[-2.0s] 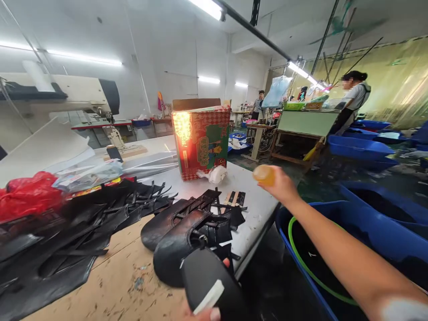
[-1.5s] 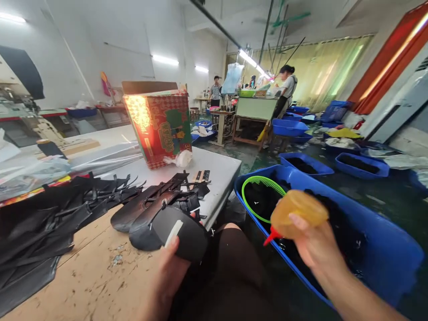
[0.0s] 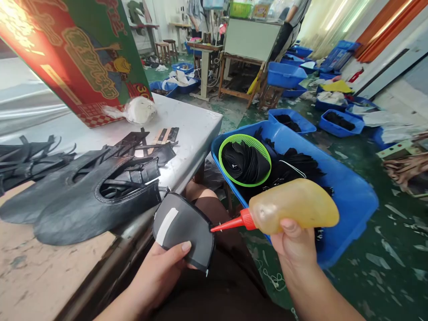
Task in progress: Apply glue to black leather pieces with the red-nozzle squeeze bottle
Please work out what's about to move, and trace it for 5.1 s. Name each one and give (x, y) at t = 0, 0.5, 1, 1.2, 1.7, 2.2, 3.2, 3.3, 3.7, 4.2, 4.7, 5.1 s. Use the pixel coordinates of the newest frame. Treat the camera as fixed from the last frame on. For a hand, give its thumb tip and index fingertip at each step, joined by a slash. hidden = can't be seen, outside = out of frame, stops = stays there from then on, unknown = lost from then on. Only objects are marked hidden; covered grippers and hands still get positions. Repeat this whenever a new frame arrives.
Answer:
red-nozzle glue squeeze bottle: (288, 207) (337, 211) (295, 220) (311, 215) (290, 208) (283, 209) (283, 209) (285, 208) (285, 216) (282, 236) (329, 207) (331, 184)
black leather piece with buckles: (183, 230) (182, 226) (181, 225) (181, 227) (186, 230) (186, 231) (186, 233) (186, 232) (184, 229) (187, 227) (197, 197) (200, 233)
left hand: (195, 239)/(192, 217) (194, 233)/(189, 213) (193, 237)/(187, 212) (194, 235)/(188, 213) (194, 239)/(193, 219) (196, 242)/(195, 222) (194, 243)/(194, 225) (194, 242)/(194, 221) (193, 237)/(193, 216) (194, 236)/(191, 214) (200, 204)/(201, 187) (214, 217)/(220, 208)
right hand: (283, 216)/(279, 190) (353, 236)/(320, 185) (302, 257)/(293, 202) (360, 237)/(305, 193) (284, 217)/(277, 195) (274, 216)/(278, 193) (276, 219)/(279, 192) (278, 218)/(281, 190) (278, 225)/(280, 199) (277, 249)/(264, 232) (339, 222)/(317, 193) (323, 196)/(314, 176)

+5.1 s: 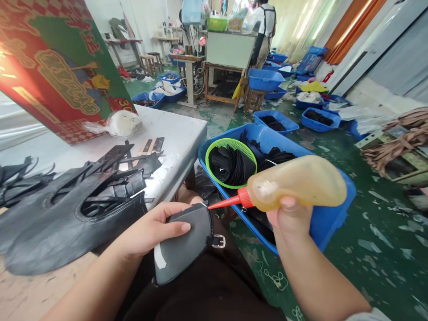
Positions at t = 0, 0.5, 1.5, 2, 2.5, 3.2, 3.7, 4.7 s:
red-nozzle glue squeeze bottle: (293, 184) (284, 183) (292, 204) (291, 208) (291, 212) (346, 203) (367, 205) (277, 200)
black leather piece with buckles: (184, 243) (187, 245) (187, 232) (186, 229) (192, 218) (219, 157) stops
black leather piece with buckles: hidden hidden hidden hidden hidden hidden (272, 204) (246, 217)
left hand: (194, 226)/(202, 217) (197, 229)/(207, 217) (195, 214)/(198, 199) (193, 210)/(195, 196) (197, 197)/(198, 192) (223, 139)/(222, 135) (254, 198)/(256, 205) (257, 208)/(254, 214)
right hand: (285, 196)/(282, 177) (272, 192)/(273, 175) (288, 209)/(284, 197) unknown

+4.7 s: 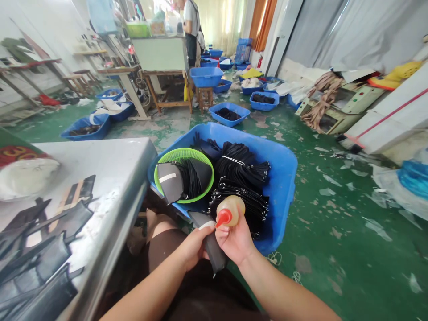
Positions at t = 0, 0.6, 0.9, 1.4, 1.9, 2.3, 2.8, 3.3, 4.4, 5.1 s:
red-nozzle glue squeeze bottle: (230, 211) (275, 214) (270, 213) (269, 212) (270, 213) (270, 225) (269, 232) (261, 199) (262, 209) (269, 218)
black leather piece with buckles: (210, 239) (180, 237) (179, 241) (182, 245) (181, 241) (180, 238) (168, 228) (178, 260) (178, 258) (178, 254)
left hand: (217, 224)/(218, 230) (178, 243)/(179, 218) (176, 249)/(182, 223) (178, 254)/(189, 249) (176, 250)/(183, 228) (173, 247)/(178, 219) (152, 226)/(168, 210) (178, 251)/(186, 233) (178, 246)/(184, 222) (177, 242)/(184, 217)
right hand: (234, 202)/(224, 214) (270, 222)/(270, 201) (263, 221)/(263, 203) (263, 221)/(262, 201) (264, 220)/(266, 202) (265, 233)/(257, 219) (268, 247)/(254, 227) (254, 207)/(255, 183) (257, 215)/(256, 204) unknown

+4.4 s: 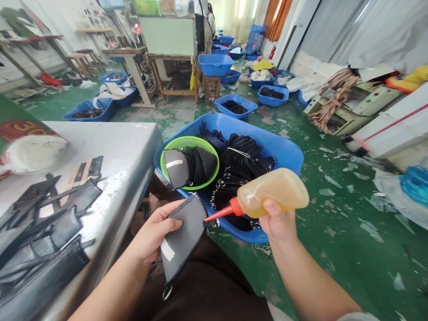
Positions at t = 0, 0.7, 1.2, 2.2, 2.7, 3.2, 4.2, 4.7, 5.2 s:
red-nozzle glue squeeze bottle: (270, 193) (275, 203) (279, 210) (310, 185) (323, 191) (310, 187) (284, 195) (272, 195) hidden
black leather piece with buckles: (182, 236) (182, 233) (182, 236) (194, 175) (198, 156) stops
black leather piece with buckles: hidden hidden hidden hidden hidden (234, 222) (188, 255) (188, 255) (188, 242)

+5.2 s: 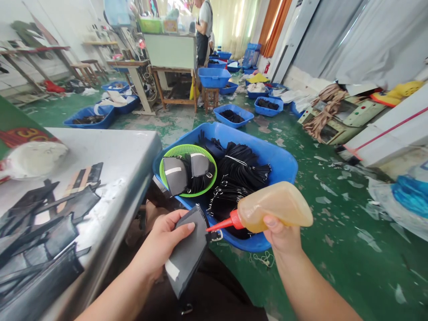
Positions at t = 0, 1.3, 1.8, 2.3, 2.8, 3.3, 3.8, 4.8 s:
red-nozzle glue squeeze bottle: hidden (268, 212) (271, 211) (274, 210) (279, 209) (282, 211) (282, 206) (266, 233)
black leather piece with buckles: (187, 250) (189, 246) (182, 227) (176, 209) (174, 219) (175, 220) (175, 220) (176, 215)

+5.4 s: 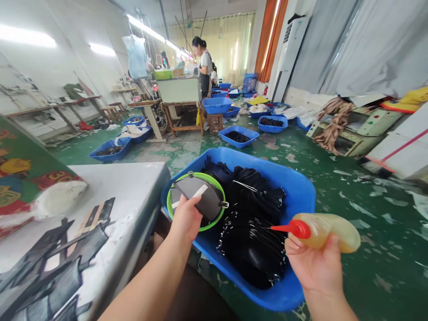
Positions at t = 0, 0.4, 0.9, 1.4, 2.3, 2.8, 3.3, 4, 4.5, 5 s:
red-nozzle glue squeeze bottle: (322, 233) (328, 228) (338, 230) (334, 238) (309, 255) (291, 258) (293, 257) (299, 267) (301, 276) (283, 258)
black leather piece with buckles: (199, 197) (208, 189) (211, 186) stops
black leather piece with buckles: hidden hidden hidden (251, 272) outside outside outside (193, 311) (194, 313) hidden
left hand: (202, 195)/(195, 187) (211, 184)/(207, 184) (251, 249)/(261, 238) (231, 249)/(240, 252) (208, 284)/(206, 268) (210, 291)/(210, 277) (208, 280)/(202, 270) (197, 269)/(187, 271) (198, 267)/(191, 267) unknown
right hand: (339, 236)/(312, 223) (342, 231)/(320, 221) (353, 234)/(328, 223) (352, 245)/(322, 230) (308, 269)/(293, 244) (282, 272)/(282, 247) (286, 268)/(280, 251) (294, 279)/(283, 262) (298, 288)/(288, 260) (288, 259)/(273, 244)

